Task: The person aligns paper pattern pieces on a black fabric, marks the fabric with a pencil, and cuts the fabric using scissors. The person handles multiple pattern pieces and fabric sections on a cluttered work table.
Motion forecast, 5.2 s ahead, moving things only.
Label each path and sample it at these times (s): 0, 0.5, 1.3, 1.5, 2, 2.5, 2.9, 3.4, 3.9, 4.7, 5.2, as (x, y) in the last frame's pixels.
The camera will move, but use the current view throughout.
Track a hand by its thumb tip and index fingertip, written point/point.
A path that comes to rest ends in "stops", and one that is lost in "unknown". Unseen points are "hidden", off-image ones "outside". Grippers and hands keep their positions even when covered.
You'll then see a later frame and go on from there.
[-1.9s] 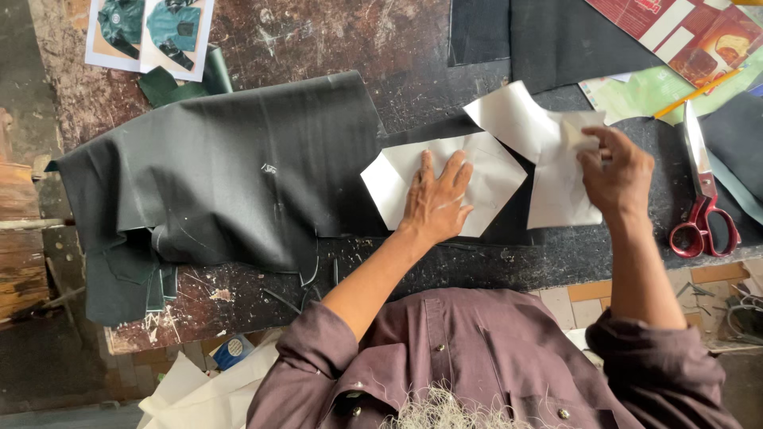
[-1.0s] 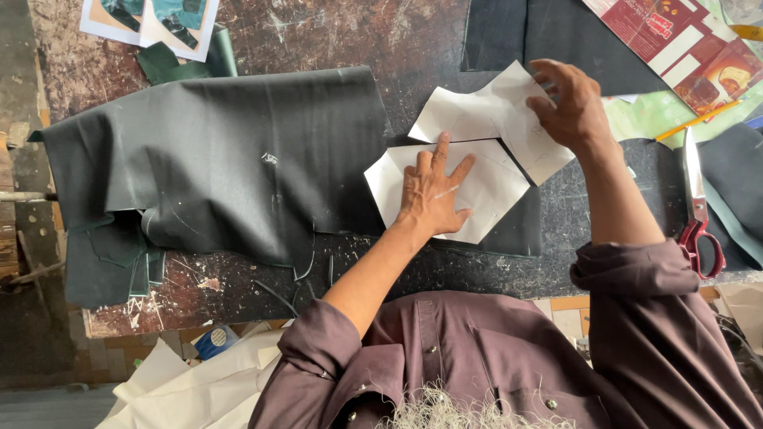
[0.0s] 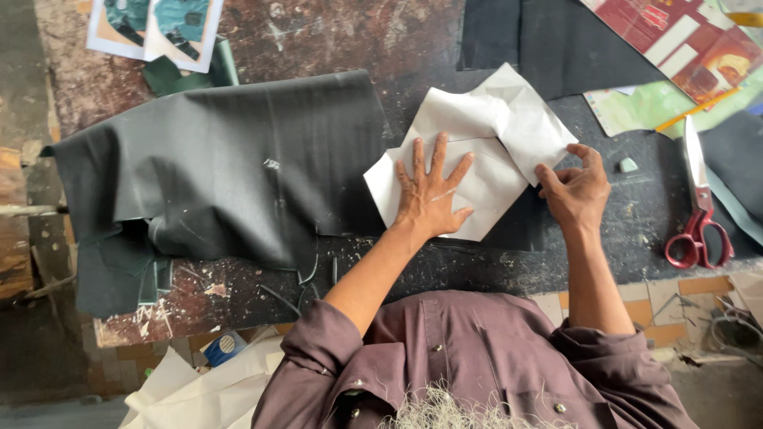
white angled paper pattern with curved edge: (501, 117) (499, 117) (496, 120) (496, 120) (467, 118) (473, 114) (467, 112) (486, 113) (535, 213) (480, 267) (491, 268)
left hand: (469, 215)/(470, 153) (468, 215)/(462, 146) (469, 215)/(463, 147) (469, 216)/(462, 149) (466, 212)/(440, 151) (436, 194)/(419, 146) (436, 191)/(412, 148) (438, 191)/(411, 144) (440, 194)/(449, 174) (427, 250)/(444, 172) (439, 237)/(446, 172)
right hand: (539, 169)/(570, 150) (537, 165)/(568, 142) (533, 164)/(541, 147) (532, 165)/(537, 146) (463, 163)/(464, 126) (461, 165)/(462, 127) (461, 168)/(462, 130) (510, 118)/(534, 72) (540, 255)/(538, 240) (463, 279)/(480, 275) (502, 244)/(513, 242)

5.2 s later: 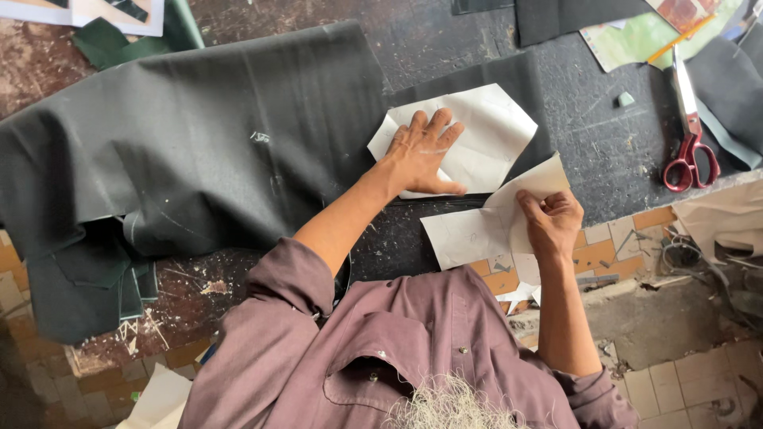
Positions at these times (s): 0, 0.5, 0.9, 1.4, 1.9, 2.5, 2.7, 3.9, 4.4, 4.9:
white angled paper pattern with curved edge: (505, 222) (511, 203) (516, 206) stops
left hand: (457, 195)/(456, 126) (452, 198)/(458, 128) (452, 188)/(455, 126) (454, 196)/(455, 128) (445, 210)/(454, 129) (450, 209)/(454, 131) (448, 208)/(457, 129) (443, 193)/(460, 129) stops
right hand: (521, 192)/(531, 189) (525, 190)/(553, 176) (532, 189)/(563, 180) (527, 189)/(559, 182) (528, 189)/(578, 185) (531, 184)/(581, 181) (508, 211)/(552, 181) (537, 241)/(551, 242) (533, 241)/(537, 247) (537, 244)/(537, 248)

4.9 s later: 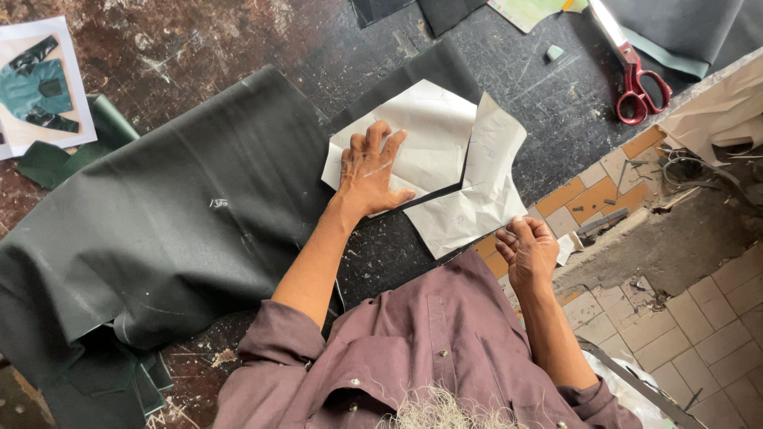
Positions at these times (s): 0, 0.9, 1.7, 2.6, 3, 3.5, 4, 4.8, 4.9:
white angled paper pattern with curved edge: (483, 193) (484, 194) (479, 186) (478, 183) (479, 175) (476, 182) (477, 181) (482, 176) (484, 178)
left hand: (408, 200)/(404, 134) (409, 193)/(403, 134) (408, 193)/(399, 134) (409, 194)/(399, 136) (386, 172)/(376, 147) (356, 149)/(328, 134) (349, 144)/(333, 142) (420, 163)/(428, 147) (427, 167)/(433, 136)
right hand: (518, 218)/(519, 222) (469, 244)/(459, 227) (442, 250)/(444, 211) (442, 252)/(445, 210) (432, 243)/(435, 197) stops

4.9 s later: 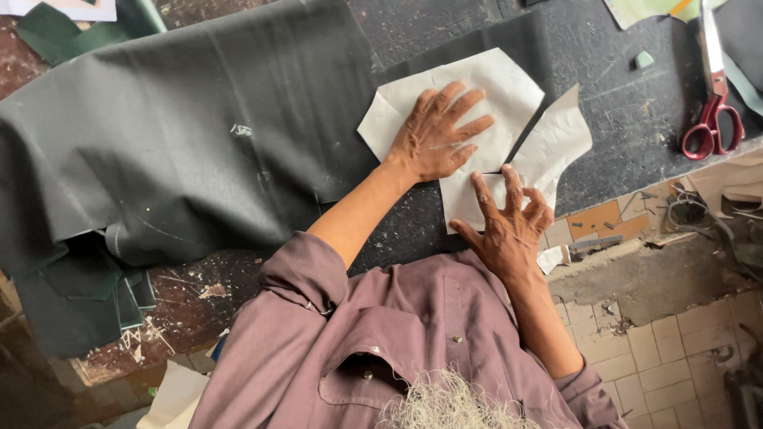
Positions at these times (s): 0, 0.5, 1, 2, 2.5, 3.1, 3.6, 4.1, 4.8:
white angled paper pattern with curved edge: (531, 176) (527, 178) (531, 183) (523, 184) (518, 186) stops
left hand: (470, 150)/(487, 118) (478, 154)/(501, 111) (482, 156)/(506, 111) (481, 157)/(499, 105) (402, 149)/(405, 105) (383, 143)/(331, 95) (362, 142)/(354, 122) (447, 187)/(408, 177) (467, 151)/(473, 118)
right hand: (455, 229)/(474, 181) (490, 222)/(523, 179) (537, 207)/(555, 173) (496, 151)/(508, 104) (482, 160)/(505, 96) stops

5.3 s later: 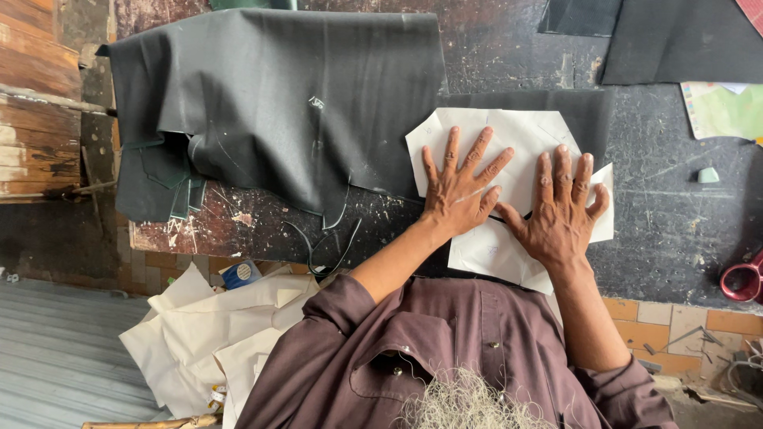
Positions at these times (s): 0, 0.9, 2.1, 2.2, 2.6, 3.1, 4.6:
left hand: (495, 190)/(511, 153) (464, 231)/(444, 211) (465, 224)/(442, 206) (466, 226)/(443, 206) (501, 225)/(513, 195) (484, 223)/(487, 181) (484, 224)/(492, 189)
right hand: (497, 206)/(547, 159) (529, 192)/(543, 161) (498, 221)/(547, 164) (494, 223)/(545, 163) (499, 219)/(545, 163) (498, 219)/(547, 163) (602, 225)/(637, 209)

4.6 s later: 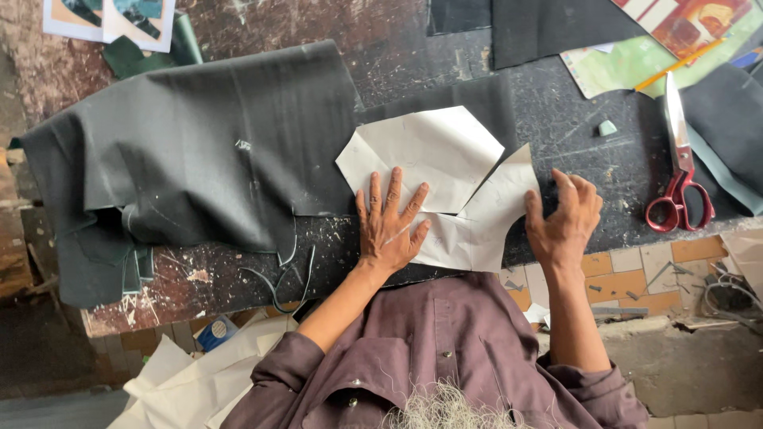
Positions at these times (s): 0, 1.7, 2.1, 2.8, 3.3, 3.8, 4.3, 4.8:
white angled paper pattern with curved edge: (483, 226) (483, 226) (475, 229) stops
left hand: (427, 221)/(425, 186) (425, 235)/(438, 194) (427, 237)/(440, 189) (428, 248)/(438, 187) (426, 247)/(437, 188) (429, 213)/(437, 178) (454, 193)/(476, 161) (455, 196)/(484, 168)
right hand: (530, 195)/(555, 172) (486, 243)/(503, 229) (509, 186)/(529, 163) (491, 180)/(518, 157) (464, 192)/(505, 157) (463, 192)/(486, 161) (488, 215)/(525, 193) (468, 251)/(497, 257)

